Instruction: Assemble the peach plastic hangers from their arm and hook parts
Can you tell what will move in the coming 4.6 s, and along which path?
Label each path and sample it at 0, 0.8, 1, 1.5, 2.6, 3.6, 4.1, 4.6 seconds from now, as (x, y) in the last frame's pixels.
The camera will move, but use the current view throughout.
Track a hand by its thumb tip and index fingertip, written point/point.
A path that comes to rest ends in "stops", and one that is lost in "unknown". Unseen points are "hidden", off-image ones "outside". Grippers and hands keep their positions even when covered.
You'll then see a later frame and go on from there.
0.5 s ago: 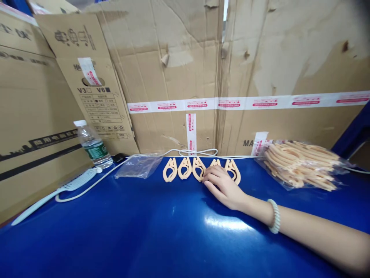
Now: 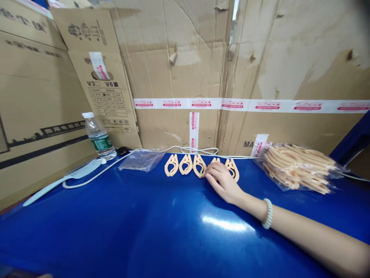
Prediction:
peach folding hanger: (172, 165) (175, 161) (176, 160) (178, 157) outside outside outside (170, 263)
peach folding hanger: (216, 166) (211, 174) stops
clear plastic bag: (142, 161) (131, 163) (129, 162) (136, 179) (187, 215) (189, 219) (187, 222) (185, 215)
right hand: (206, 174)/(204, 180) (178, 165)/(175, 164) (169, 166)/(166, 161) (181, 156)/(182, 154) outside outside outside outside/(180, 266)

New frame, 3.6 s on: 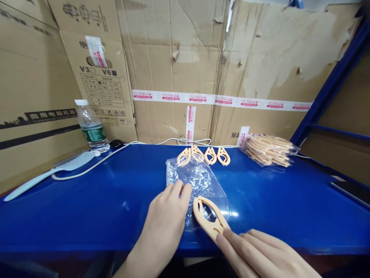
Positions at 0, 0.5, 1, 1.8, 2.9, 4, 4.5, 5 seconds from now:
peach folding hanger: (210, 219) (208, 209) (203, 196) (197, 172) (196, 180) stops
peach folding hanger: (223, 157) (223, 157) (223, 157) (223, 157) hidden (177, 186) (176, 186) (170, 184)
clear plastic bag: (197, 189) (197, 190) (193, 188) (183, 190) (194, 199) (190, 195) stops
left hand: (177, 203)/(190, 198) (185, 199)/(194, 201) (187, 211)/(195, 190) (195, 222)/(199, 197) (180, 218)/(187, 225) (175, 221)/(186, 203) (175, 219)/(186, 201) (176, 221)/(186, 200)
right hand: (245, 249)/(215, 239) (232, 233)/(210, 221) (210, 221)/(201, 209) (196, 192)/(198, 191) unknown

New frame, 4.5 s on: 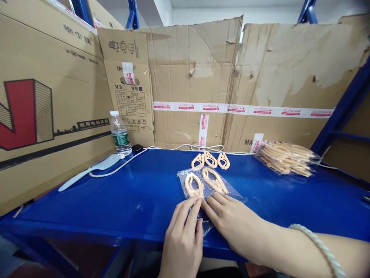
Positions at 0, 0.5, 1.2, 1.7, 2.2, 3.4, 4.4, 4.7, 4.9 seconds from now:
peach folding hanger: (210, 160) (210, 160) (210, 160) (210, 160) (210, 160) (211, 161) (224, 216) (202, 196) (204, 188)
peach folding hanger: (223, 161) (223, 161) (224, 162) (238, 171) hidden (211, 181) stops
clear plastic bag: (209, 195) (207, 194) (214, 202) (214, 201) (209, 200) (211, 201) (209, 199) (207, 199) (205, 199)
left hand: (195, 216)/(205, 200) (196, 218)/(205, 200) (195, 229)/(203, 197) (196, 228)/(202, 197) (188, 227)/(198, 194) (185, 225)/(197, 195) (185, 223)/(196, 193) stops
right hand: (210, 222)/(199, 204) (213, 228)/(194, 203) (223, 162)/(215, 158) (251, 173)/(242, 172) unknown

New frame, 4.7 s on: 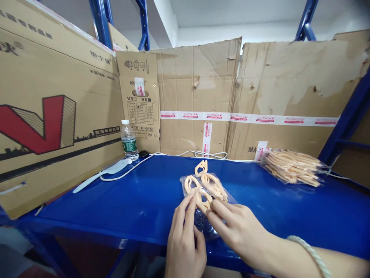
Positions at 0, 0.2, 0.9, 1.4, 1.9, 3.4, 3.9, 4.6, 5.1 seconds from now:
peach folding hanger: (201, 168) (201, 168) (200, 169) (231, 168) (220, 229) hidden hidden hidden hidden
peach folding hanger: (205, 201) (207, 193) hidden hidden hidden hidden hidden hidden hidden
clear plastic bag: (209, 204) (208, 204) (212, 203) (212, 205) (212, 205) (210, 204) (207, 205) (205, 220) (205, 221)
left hand: (189, 224)/(197, 196) (189, 225)/(197, 197) (188, 226)/(199, 198) (188, 227)/(200, 199) (189, 224)/(196, 195) (174, 219)/(185, 207) (180, 224)/(183, 230) (179, 231)/(182, 235) (170, 241)/(180, 245)
right hand: (213, 215)/(211, 221) (204, 207)/(199, 206) (202, 169)/(199, 166) (238, 165)/(235, 166) (251, 255)/(231, 256) (251, 210)/(234, 198) (243, 219)/(246, 226) (238, 229)/(236, 235) (243, 246)/(233, 241)

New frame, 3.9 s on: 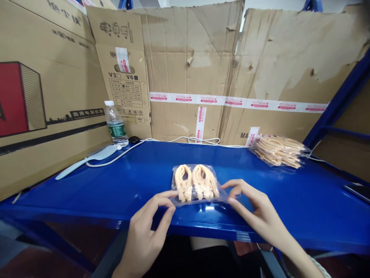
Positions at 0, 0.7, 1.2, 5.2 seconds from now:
clear plastic bag: (198, 187) (196, 200) (195, 201) (155, 147)
left hand: (171, 205)/(173, 210) (169, 212)/(173, 215) (161, 220)/(171, 224) unknown
right hand: (231, 198)/(233, 204) (226, 206)/(224, 212) (230, 220)/(221, 217) (175, 146)/(174, 145)

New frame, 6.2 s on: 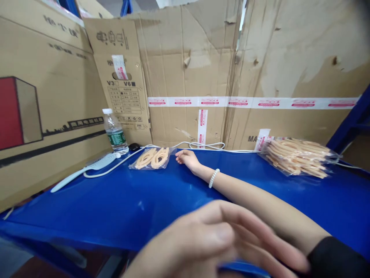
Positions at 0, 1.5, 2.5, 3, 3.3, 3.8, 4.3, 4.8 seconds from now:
clear bag packed with peach hangers: (298, 148) (296, 147) (281, 135) (190, 145) (189, 156) (194, 178) (195, 178) (197, 179)
right hand: (174, 151)/(174, 151) (309, 137)/(313, 138) (286, 127)/(285, 128) (199, 143)/(200, 142) (192, 151)/(193, 149) (224, 159)/(215, 146) (219, 176)/(218, 182) (223, 183)/(219, 187)

